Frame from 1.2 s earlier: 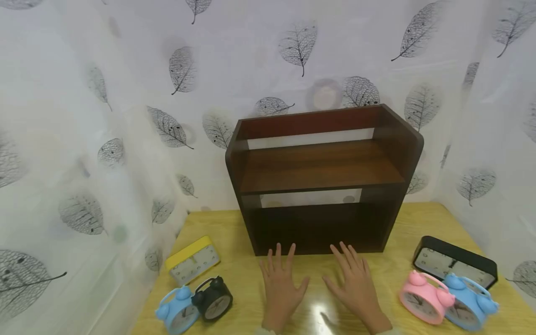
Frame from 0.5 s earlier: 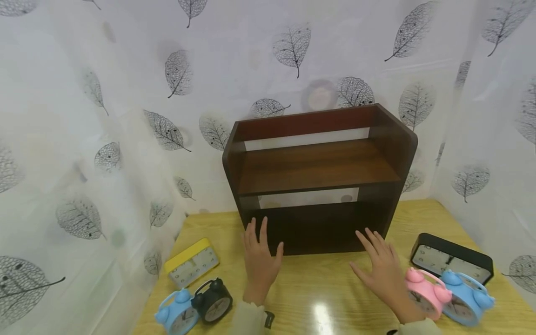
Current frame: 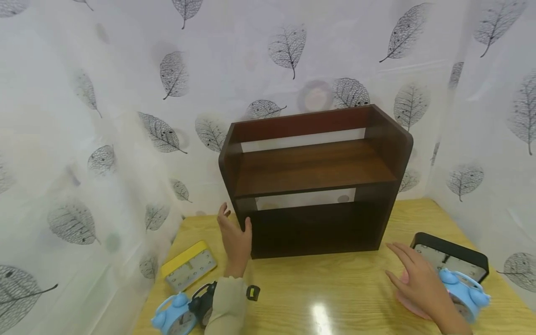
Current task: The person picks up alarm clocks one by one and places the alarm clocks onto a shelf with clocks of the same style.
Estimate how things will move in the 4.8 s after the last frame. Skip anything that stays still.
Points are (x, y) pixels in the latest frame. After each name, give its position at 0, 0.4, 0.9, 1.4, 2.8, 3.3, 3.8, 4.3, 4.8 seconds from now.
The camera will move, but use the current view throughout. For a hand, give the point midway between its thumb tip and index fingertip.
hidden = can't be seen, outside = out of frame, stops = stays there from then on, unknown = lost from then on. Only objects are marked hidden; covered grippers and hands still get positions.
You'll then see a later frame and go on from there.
pink twin-bell alarm clock: (417, 294) (417, 294) (417, 293) (414, 292) (406, 287) (401, 284) (398, 283) stops
right hand: (385, 259) (398, 272) (400, 278) (396, 276) (401, 278) (399, 278) (399, 275) (402, 280) (401, 280)

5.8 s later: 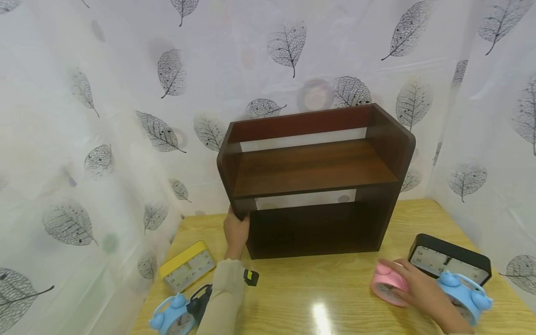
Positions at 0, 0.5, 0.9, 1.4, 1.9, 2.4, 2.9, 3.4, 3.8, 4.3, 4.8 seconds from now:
pink twin-bell alarm clock: (393, 284) (389, 283) (389, 284) (389, 284) (388, 284) (388, 285) (385, 284) (388, 283) (390, 273) (390, 255) (392, 223)
right hand: (385, 276) (386, 272) (391, 269) (391, 275) (384, 283) (387, 284) (383, 283) (386, 283) (389, 276) (390, 253) (390, 219)

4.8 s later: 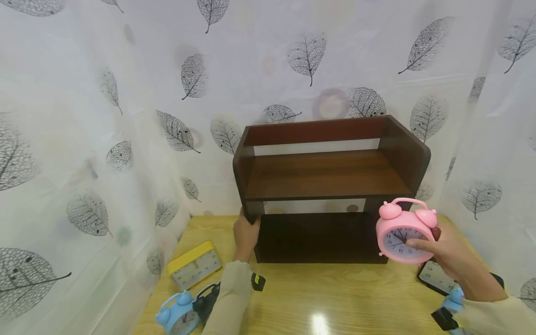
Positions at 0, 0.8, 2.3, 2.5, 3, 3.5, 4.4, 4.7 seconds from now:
pink twin-bell alarm clock: (405, 233) (373, 185) (287, 161) (281, 162) (274, 166) (269, 169) (265, 167) (264, 167)
right hand: (404, 228) (370, 182) (284, 160) (279, 161) (272, 165) (268, 167) (265, 166) (263, 166)

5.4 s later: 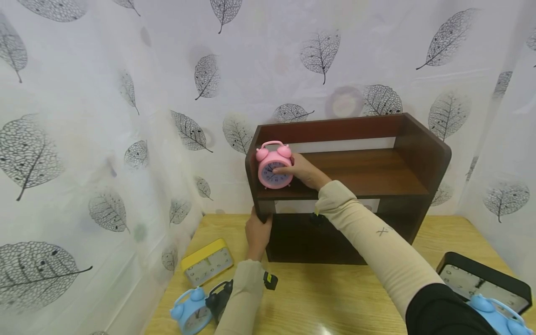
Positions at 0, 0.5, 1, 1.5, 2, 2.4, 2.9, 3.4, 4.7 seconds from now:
right hand: (273, 166) (273, 165) (285, 161) (304, 165) (317, 168) (331, 173) (337, 196) (343, 222) (402, 252)

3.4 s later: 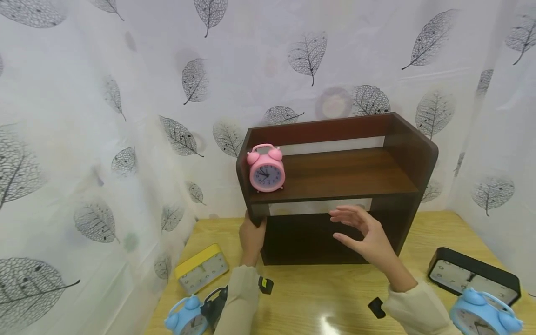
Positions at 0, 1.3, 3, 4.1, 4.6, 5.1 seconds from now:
right hand: (335, 223) (394, 250) unknown

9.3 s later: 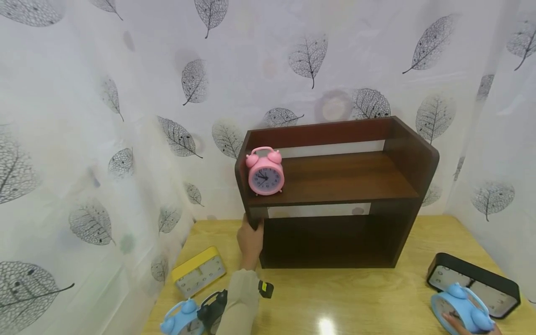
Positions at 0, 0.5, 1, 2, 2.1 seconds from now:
large blue twin-bell alarm clock: hidden hidden (462, 294) (465, 248) (468, 244)

